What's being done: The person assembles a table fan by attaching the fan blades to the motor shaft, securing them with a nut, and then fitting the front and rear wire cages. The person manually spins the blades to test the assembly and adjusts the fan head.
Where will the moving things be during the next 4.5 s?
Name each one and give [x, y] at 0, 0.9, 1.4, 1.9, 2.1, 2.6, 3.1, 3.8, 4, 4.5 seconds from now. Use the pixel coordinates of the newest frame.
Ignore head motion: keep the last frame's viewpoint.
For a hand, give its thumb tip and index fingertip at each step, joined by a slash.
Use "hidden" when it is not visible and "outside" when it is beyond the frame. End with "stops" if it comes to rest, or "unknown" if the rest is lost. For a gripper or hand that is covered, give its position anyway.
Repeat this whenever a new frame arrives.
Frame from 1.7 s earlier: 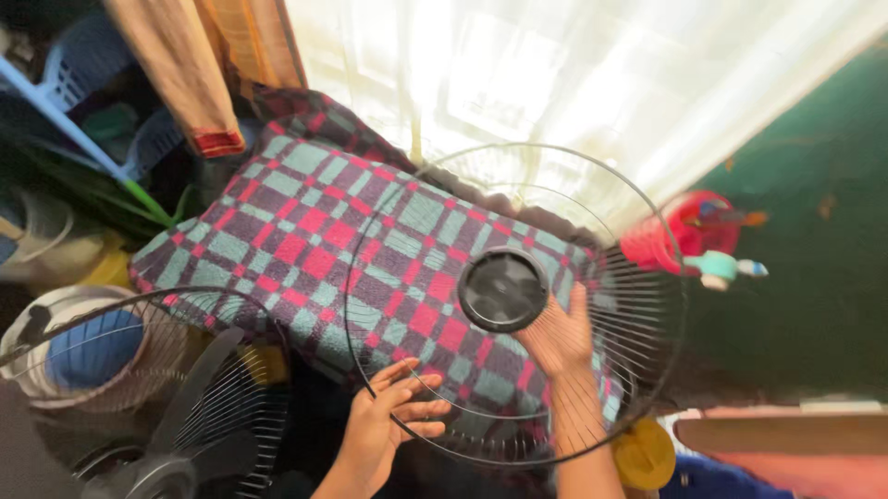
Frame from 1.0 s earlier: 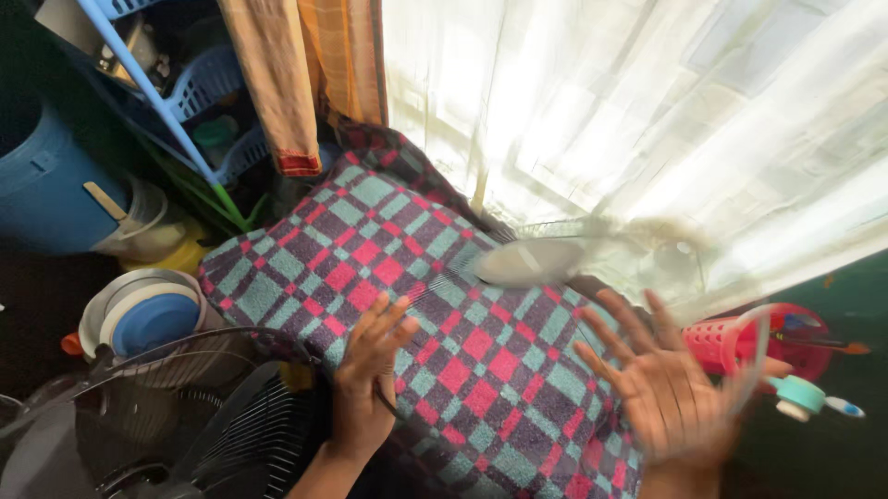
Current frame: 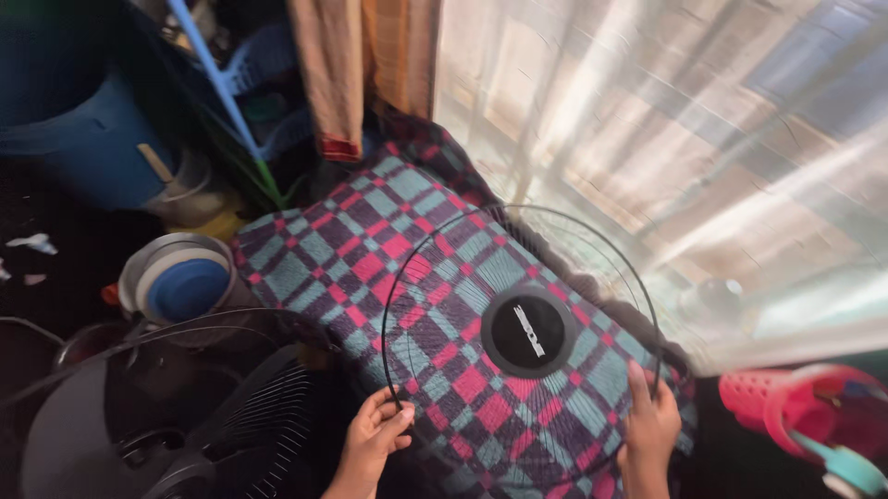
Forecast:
round wire front fan grille: [524, 333] [410, 232] [410, 228] [418, 218] stops
black fan with gray blades and rear cage: [178, 446] [178, 446] [178, 446] [178, 446] [178, 446] [147, 441] [31, 429] [5, 364] [25, 376] [49, 366]
left hand: [408, 410]/[398, 390] [394, 310]/[331, 300] [441, 286]/[414, 249] [430, 400]/[433, 392] [372, 464]/[378, 453] outside outside outside outside outside
right hand: [636, 369]/[635, 373] [478, 212]/[511, 199] [435, 238]/[442, 202] [441, 313]/[441, 310] [410, 363]/[410, 357] [342, 331]/[295, 339] [265, 302]/[220, 322] [202, 250]/[164, 276] [198, 254]/[165, 286] [154, 287]/[154, 290]

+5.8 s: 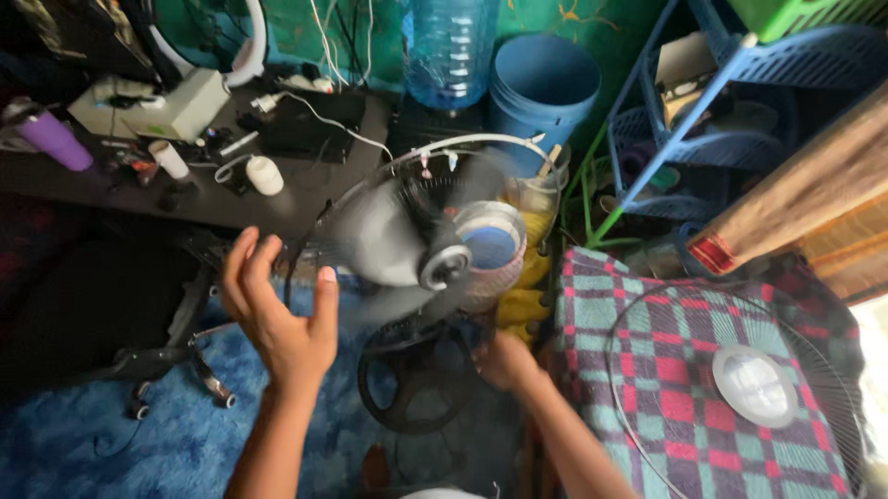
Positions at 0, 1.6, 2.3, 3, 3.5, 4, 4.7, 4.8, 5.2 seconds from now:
left hand: [327, 273]/[279, 242] [267, 233]/[321, 248] [269, 232]/[322, 250] [272, 238]/[320, 253] [272, 239]/[320, 255] stops
right hand: [481, 348]/[484, 347] [501, 357]/[493, 364] [466, 423]/[474, 414] [471, 325]/[497, 304] [556, 259]/[558, 257] [457, 404]/[477, 406] [589, 172]/[642, 117] [484, 264]/[523, 214] [486, 419]/[494, 428]

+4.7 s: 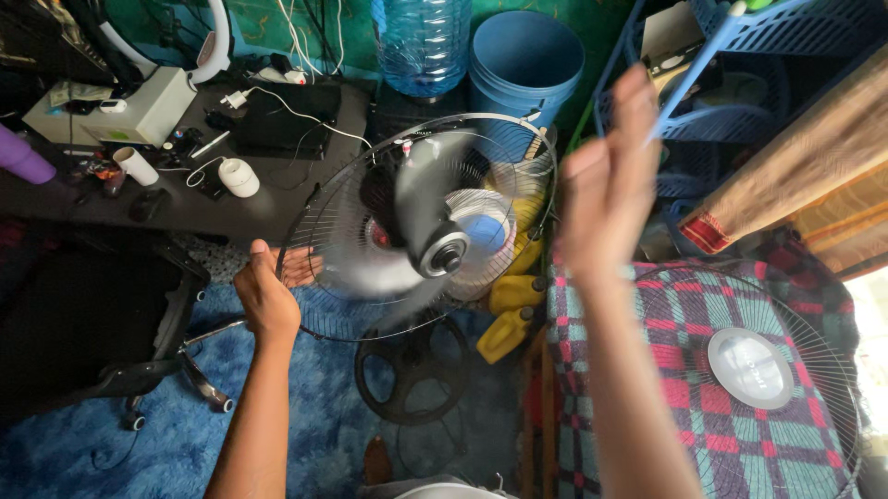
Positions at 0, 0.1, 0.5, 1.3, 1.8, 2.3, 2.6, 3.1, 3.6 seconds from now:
right hand: [578, 164]/[631, 101] [472, 259]/[509, 206] [482, 408]/[491, 416] [451, 330]/[468, 309] [504, 290]/[516, 280] [452, 377]/[462, 366] [476, 345]/[489, 353] [465, 284]/[486, 237] [525, 235]/[533, 225]

